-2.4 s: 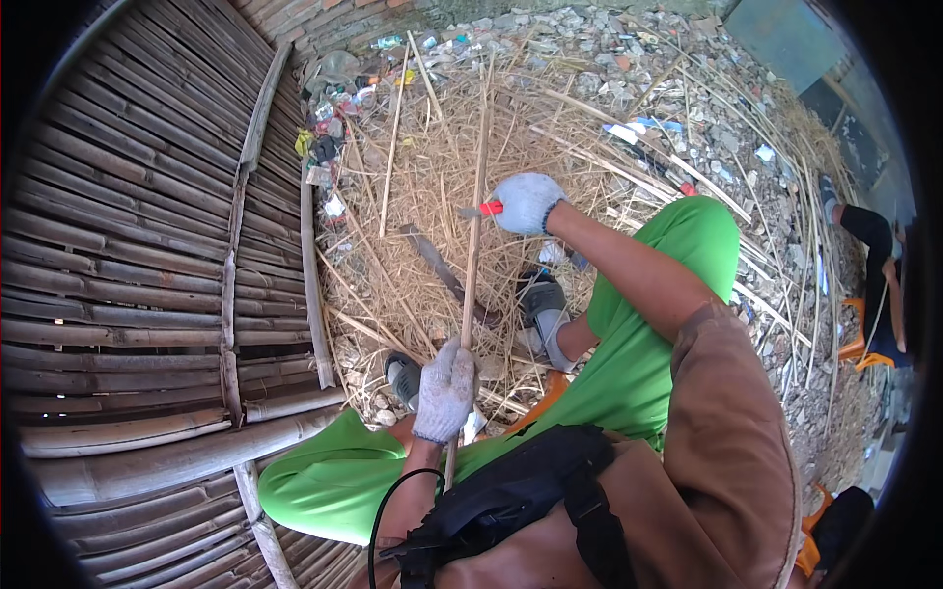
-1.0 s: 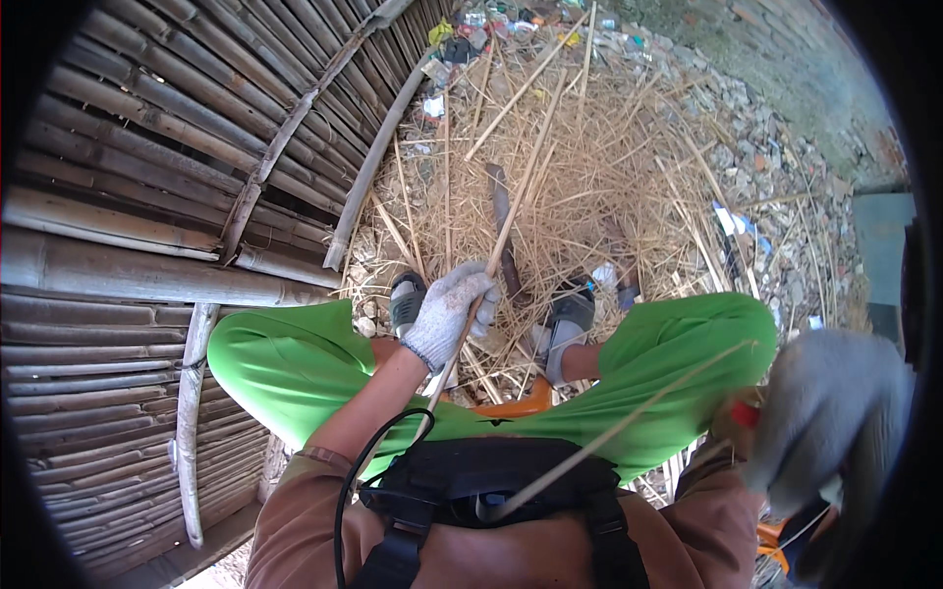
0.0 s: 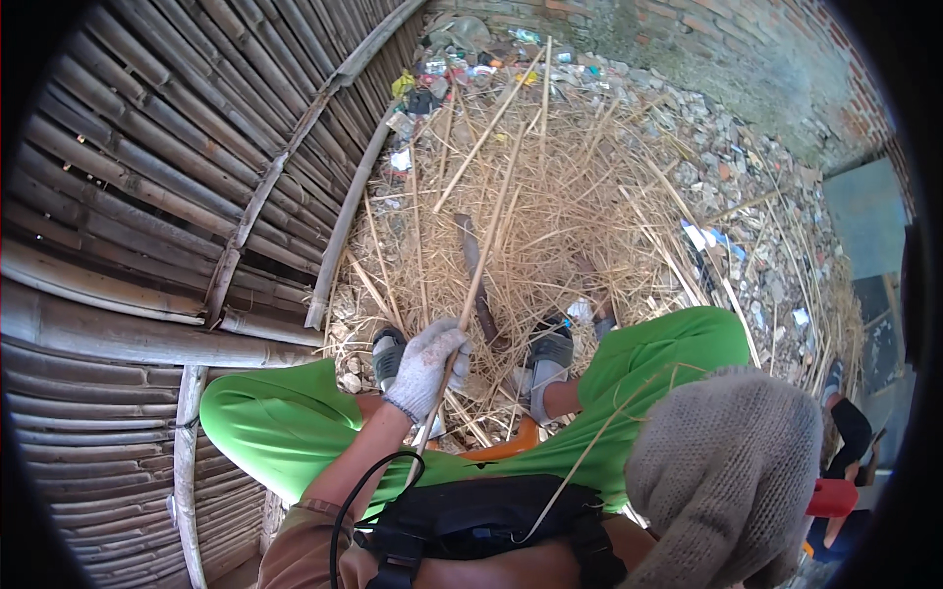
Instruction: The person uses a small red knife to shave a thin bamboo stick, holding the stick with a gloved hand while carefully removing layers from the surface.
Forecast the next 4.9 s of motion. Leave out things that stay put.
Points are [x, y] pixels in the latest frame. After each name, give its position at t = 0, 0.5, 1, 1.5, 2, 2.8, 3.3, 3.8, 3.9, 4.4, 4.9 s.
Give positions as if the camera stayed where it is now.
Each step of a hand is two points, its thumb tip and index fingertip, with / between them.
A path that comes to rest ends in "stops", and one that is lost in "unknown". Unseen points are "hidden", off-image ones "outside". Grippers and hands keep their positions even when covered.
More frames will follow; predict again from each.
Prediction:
small red knife: [831, 498] [838, 491] [837, 481] [551, 255] [499, 320] [493, 316] [488, 320] [522, 275] [563, 243] [633, 207] [603, 234]
thin bamboo stick: [477, 277] [476, 284] [467, 287] [471, 297] [478, 304] [482, 304] [486, 298] [493, 301] [511, 310] [538, 332] [463, 304]
left hand: [458, 334]/[464, 325] [458, 336]/[463, 328] [451, 339]/[456, 332] [463, 337]/[466, 332] [473, 347]/[476, 338] [476, 341]/[480, 337] [474, 346]/[477, 343] [482, 352]/[482, 350] [492, 366]/[493, 363] [491, 409]/[493, 407] [457, 349]/[457, 348]
right hand: outside outside outside [538, 271]/[560, 269] [497, 327]/[516, 328] [498, 319]/[510, 320] [500, 318]/[513, 318] [531, 279]/[539, 280] [566, 251]/[573, 256] [629, 217]/[632, 221] [596, 240]/[611, 248]

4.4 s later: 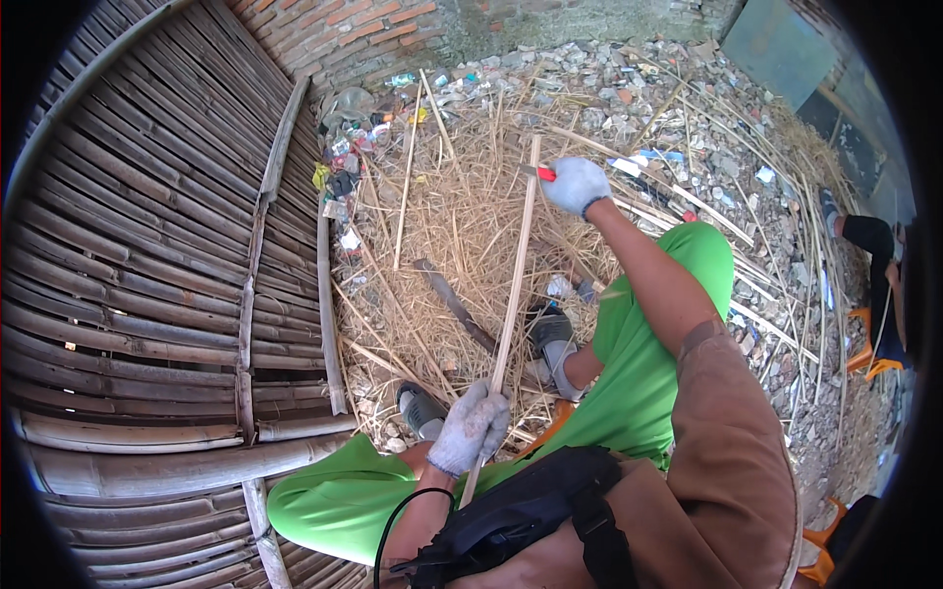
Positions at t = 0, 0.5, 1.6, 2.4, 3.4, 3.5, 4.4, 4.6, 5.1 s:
small red knife: [544, 172] [538, 209] [455, 324] [594, 112] [464, 302] [481, 236] [460, 248] [448, 276] [443, 309]
thin bamboo stick: [510, 317] [440, 327] [433, 314] [501, 299] [442, 322] [467, 318] [437, 310] [433, 309] [426, 319]
left hand: [502, 399]/[505, 398] [453, 365]/[454, 365] [443, 358]/[448, 349] [488, 381]/[494, 381] [454, 359]/[460, 354] [472, 368]/[478, 365] [433, 358]/[447, 351] [427, 357]/[440, 352] [418, 357]/[433, 352]
right hand: [544, 183]/[551, 184] [533, 218]/[553, 217] [461, 321]/[473, 317] [598, 119]/[609, 119] [468, 301]/[481, 301] [486, 243]/[497, 243] [453, 261]/[480, 255] [442, 292]/[466, 281] [441, 322]/[464, 314]

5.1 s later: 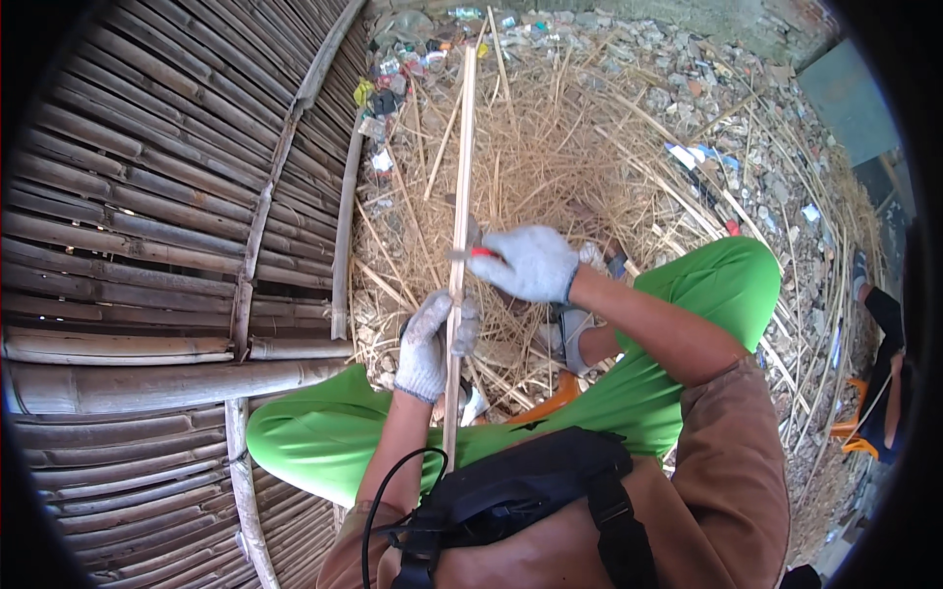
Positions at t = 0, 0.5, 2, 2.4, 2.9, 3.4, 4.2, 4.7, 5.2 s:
small red knife: [477, 252] [469, 294] [497, 239] [539, 156] [673, 89] [589, 125] [564, 144] [499, 263] [489, 280]
thin bamboo stick: [458, 259] [459, 266] [477, 265] [507, 251] [558, 246] [477, 240] [468, 245] [470, 253] [473, 260]
left hand: [442, 298]/[458, 296] [446, 305]/[460, 298] [465, 310]/[474, 305] [486, 328]/[493, 327] [515, 343]/[519, 345] [459, 297]/[469, 296] [446, 299]/[472, 295] [461, 304]/[468, 296] [472, 301]/[478, 291]
right hand: [473, 266]/[498, 262] [465, 309]/[494, 297] [491, 249]/[522, 245] [532, 163]/[557, 168] [656, 83]/[679, 100] [572, 130]/[597, 145] [556, 152]/[581, 155] [499, 279]/[519, 264] [492, 284]/[509, 278]

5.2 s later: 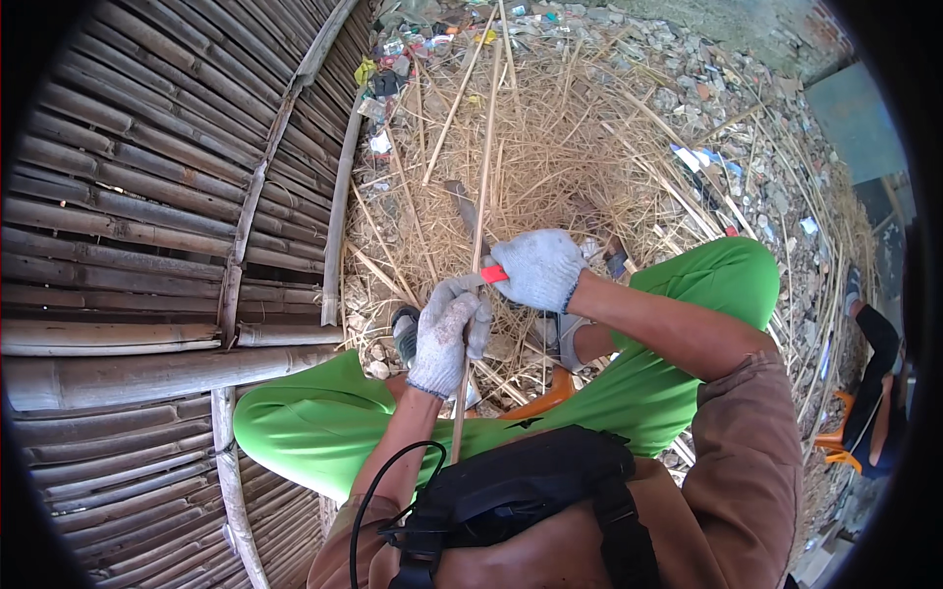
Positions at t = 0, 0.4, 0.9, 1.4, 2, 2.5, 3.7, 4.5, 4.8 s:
small red knife: [491, 274] [513, 216] [574, 146] [648, 78] [574, 155] [494, 269] [636, 130] [490, 269] [486, 273]
thin bamboo stick: [477, 253] [486, 243] [528, 249] [581, 260] [479, 249] [477, 251] [487, 259] [468, 251] [466, 250]
left hand: [475, 297]/[480, 286] [476, 301]/[480, 297] [503, 326]/[508, 327] [522, 359]/[519, 353] [475, 295]/[478, 286] [475, 295]/[478, 295] [492, 312]/[492, 307] [461, 292]/[468, 285] [464, 291]/[471, 294]
right hand: [494, 278]/[511, 273] [519, 225]/[526, 224] [583, 156]/[590, 158] [653, 89]/[661, 101] [566, 164]/[583, 169] [501, 269]/[518, 266] [637, 138]/[654, 144] [492, 280]/[512, 274] [491, 267]/[507, 270]

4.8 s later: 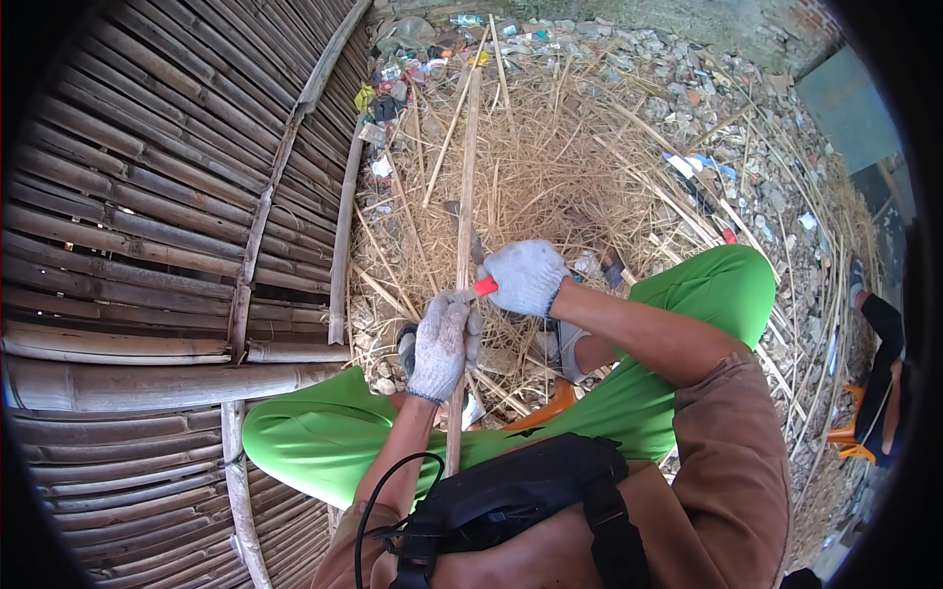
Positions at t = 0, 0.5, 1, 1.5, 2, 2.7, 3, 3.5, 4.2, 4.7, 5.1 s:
small red knife: [483, 287] [568, 129] [672, 113] [501, 269] [487, 284] [561, 160] [495, 258] [511, 245] [506, 257] [504, 264] [502, 265]
thin bamboo stick: [463, 265] [514, 268] [491, 261] [474, 252] [473, 261] [507, 259] [479, 262] [477, 274] [465, 273] stops
left hand: [461, 304]/[469, 307] [501, 341]/[508, 346] [470, 308]/[484, 308] [458, 299]/[479, 293] [461, 298]/[481, 293] [490, 320]/[504, 324] [466, 307]/[485, 309] [470, 310]/[477, 304] [470, 312]/[465, 306] [468, 308]/[469, 308] [457, 302]/[477, 312]
right hand: [488, 281]/[504, 284] [579, 132]/[591, 139] [664, 120]/[680, 126] [501, 276]/[521, 270] [496, 284]/[508, 281] [561, 173]/[574, 179] [498, 267]/[516, 262] [506, 253]/[525, 252] [501, 266]/[520, 265] [500, 272]/[520, 271] [497, 275]/[518, 272]

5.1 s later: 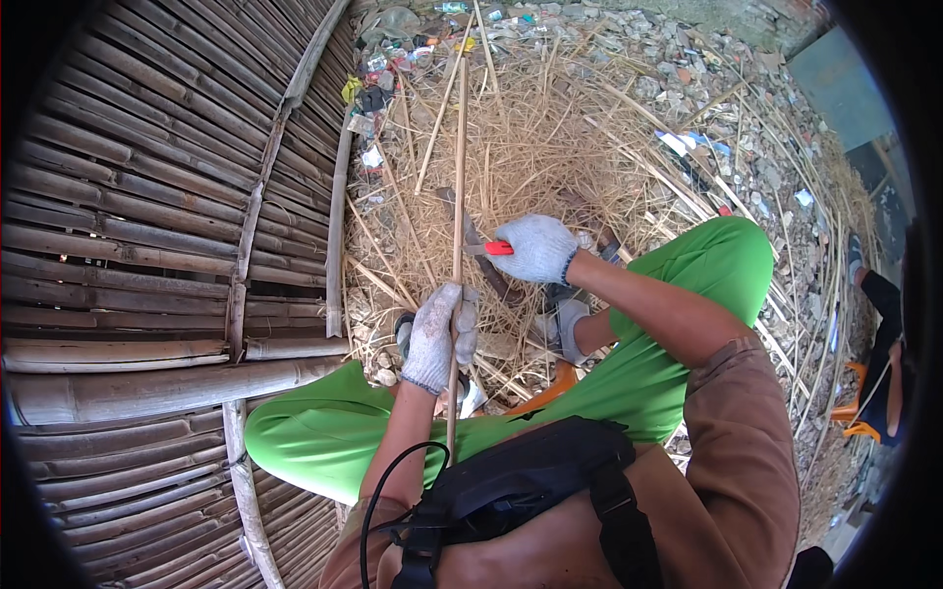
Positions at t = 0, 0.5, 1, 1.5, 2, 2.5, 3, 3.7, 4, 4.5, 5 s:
small red knife: [495, 249] [494, 250] [494, 252] [494, 251] [488, 257] [482, 289] [483, 283] [490, 260] [496, 238] [558, 146] [698, 100]
thin bamboo stick: [457, 259] [460, 260] [465, 261] [470, 263] [467, 269] [468, 269] [471, 266] [477, 254] [478, 258] [517, 256] [489, 255]
left hand: [450, 288]/[471, 297] [450, 288]/[475, 300] [456, 285]/[480, 298] [457, 285]/[482, 298] [459, 297]/[475, 292] [461, 309]/[469, 295] [466, 308]/[472, 293] [472, 293]/[473, 293] [476, 295]/[480, 294] [503, 333]/[499, 327] [489, 313]/[494, 307]
right hand: [490, 259]/[512, 255] [491, 259]/[511, 257] [490, 261]/[511, 258] [489, 261]/[509, 256] [489, 269]/[508, 263] [490, 298]/[505, 294] [496, 288]/[506, 283] [501, 266]/[508, 262] [506, 233]/[512, 232] [568, 150]/[580, 153] [694, 99]/[713, 106]

